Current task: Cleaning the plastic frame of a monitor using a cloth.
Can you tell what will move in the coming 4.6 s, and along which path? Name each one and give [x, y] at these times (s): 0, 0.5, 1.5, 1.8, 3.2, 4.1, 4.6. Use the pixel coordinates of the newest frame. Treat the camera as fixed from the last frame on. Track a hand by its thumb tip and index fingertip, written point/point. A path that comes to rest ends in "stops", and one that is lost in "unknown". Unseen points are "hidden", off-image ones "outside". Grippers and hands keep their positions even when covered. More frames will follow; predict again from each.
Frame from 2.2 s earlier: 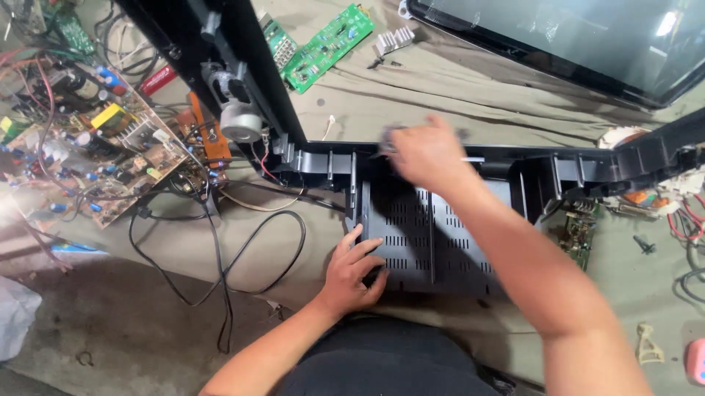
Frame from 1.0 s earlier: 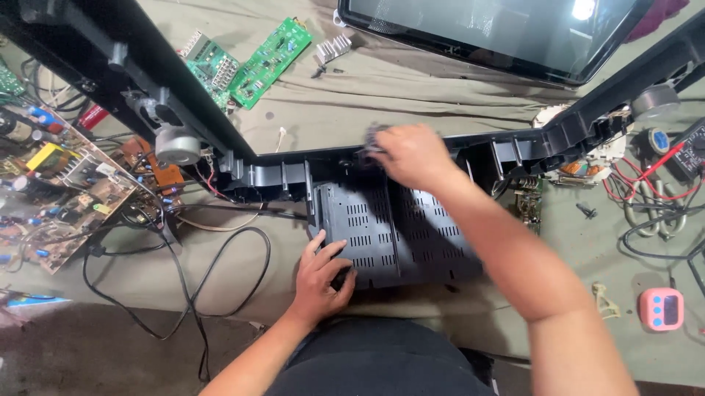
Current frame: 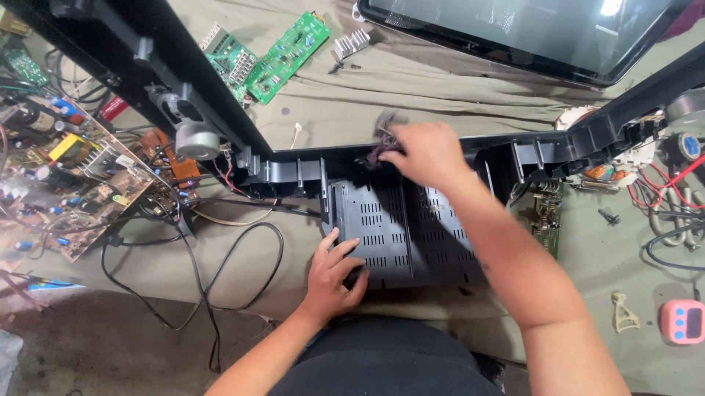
dark grey cleaning cloth: [384, 139] [372, 128] [331, 127] [350, 143] [317, 152] [418, 191] [426, 197]
left hand: [367, 270]/[361, 267] [365, 271]/[361, 267] [368, 276]/[362, 267] [356, 230]/[355, 205] [297, 142]/[296, 148] [380, 210]/[394, 202] [424, 241]/[425, 202]
right hand: [380, 153]/[395, 135] [367, 137]/[368, 130] [341, 145]/[317, 131] [352, 152]/[362, 131] [442, 240]/[456, 223] stops

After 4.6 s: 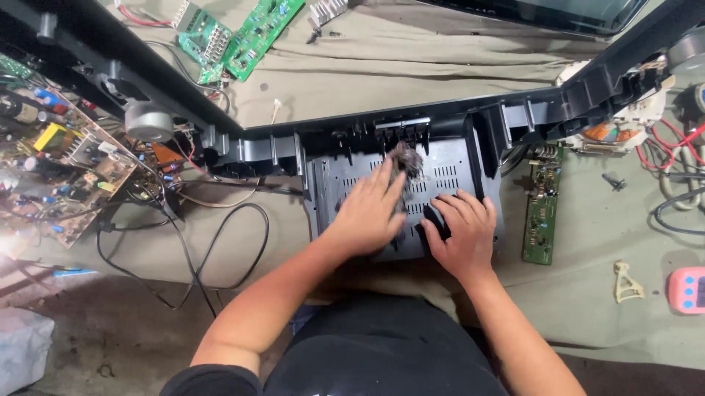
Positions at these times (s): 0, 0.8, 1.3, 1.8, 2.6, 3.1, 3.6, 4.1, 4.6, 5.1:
dark grey cleaning cloth: [403, 168] [370, 229] [370, 241] [358, 166] [329, 161] [332, 225] [316, 150] [313, 160] [335, 208] [338, 196]
left hand: [402, 215]/[403, 174] [358, 245]/[357, 229] [373, 247]/[369, 231] [348, 237]/[338, 209] [339, 233]/[322, 202] [343, 235]/[320, 200] [343, 233]/[316, 197] [344, 237]/[318, 199] stops
right hand: [423, 217]/[432, 198] [420, 218]/[426, 204] [377, 244]/[365, 219] [355, 190]/[362, 182] [340, 187]/[331, 174] [338, 244]/[341, 238] [320, 169]/[321, 160] [317, 165]/[319, 162] [339, 227]/[346, 222] [338, 220]/[330, 210]

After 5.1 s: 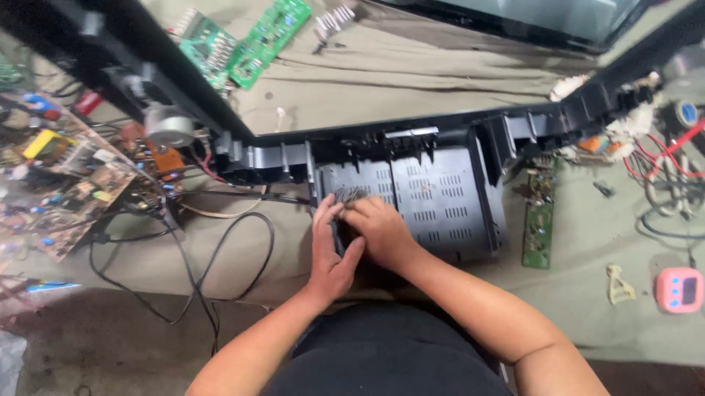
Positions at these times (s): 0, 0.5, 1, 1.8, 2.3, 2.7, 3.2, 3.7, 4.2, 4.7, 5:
dark grey cleaning cloth: [350, 202] [415, 196] [462, 139] [473, 133] [459, 183] [451, 163] [444, 168] [451, 177] [456, 207] [460, 220] [449, 180]
left hand: [363, 241]/[340, 206] [398, 279]/[393, 226] [387, 274]/[396, 224] [391, 275]/[399, 224] [436, 246]/[432, 219] [448, 172]/[448, 165] [468, 184]/[463, 184] [463, 207]/[474, 193] [464, 254]/[482, 219] [460, 268]/[481, 233] [465, 232]/[476, 192]
right hand: [350, 227]/[341, 217] [424, 213]/[413, 202] [463, 154]/[465, 138] [459, 168]/[463, 168] [437, 263]/[452, 234] [438, 267]/[450, 239] [445, 267]/[454, 244] [446, 269]/[455, 250] [454, 277]/[491, 242] [449, 282]/[489, 239] [449, 284]/[485, 238]

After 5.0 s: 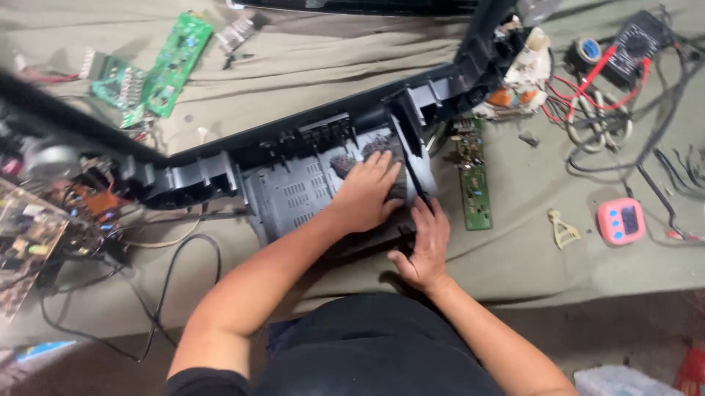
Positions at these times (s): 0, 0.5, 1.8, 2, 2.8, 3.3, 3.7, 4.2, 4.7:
dark grey cleaning cloth: [369, 161] [372, 214] [362, 203] stops
left hand: [399, 208]/[400, 167] [378, 264]/[393, 228] [379, 251]/[387, 218] stops
right hand: [387, 260]/[412, 208] [384, 261]/[406, 209] [386, 249]/[394, 216] stops

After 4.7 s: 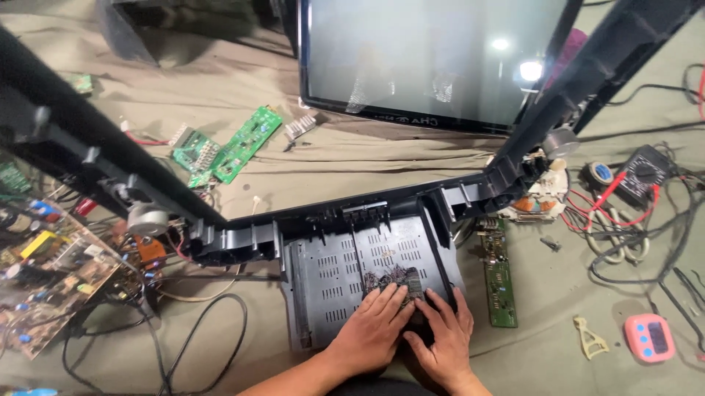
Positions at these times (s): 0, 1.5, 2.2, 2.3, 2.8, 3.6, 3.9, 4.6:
dark grey cleaning cloth: [393, 283] [392, 270] [389, 257] [392, 262] [394, 252] [400, 231] [405, 228] [395, 261]
left hand: [401, 334]/[413, 302] [399, 307]/[411, 277] [400, 293]/[405, 262] [400, 297]/[408, 268] [400, 286]/[410, 259] [414, 250]/[418, 251] [417, 243]/[421, 222] [422, 275]/[435, 251]

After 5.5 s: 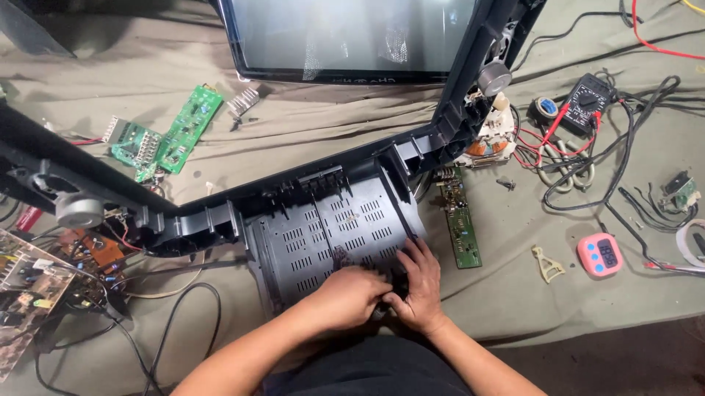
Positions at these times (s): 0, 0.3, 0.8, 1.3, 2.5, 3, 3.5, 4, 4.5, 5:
dark grey cleaning cloth: [369, 280] [377, 275] [355, 287] [354, 192] [359, 179] [368, 171] [362, 201] [377, 173] stops
left hand: [383, 299]/[390, 293] [371, 278]/[375, 257] [361, 299]/[352, 245] [332, 292]/[334, 257] [332, 303]/[333, 260] stops
right hand: [386, 297]/[399, 252] [384, 296]/[396, 253] [347, 307]/[351, 273] [364, 205]/[356, 174] [347, 201]/[354, 175] [365, 184]/[356, 169] [381, 212]/[373, 203] [371, 195]/[364, 181] [367, 191]/[363, 184] [366, 198]/[360, 180]

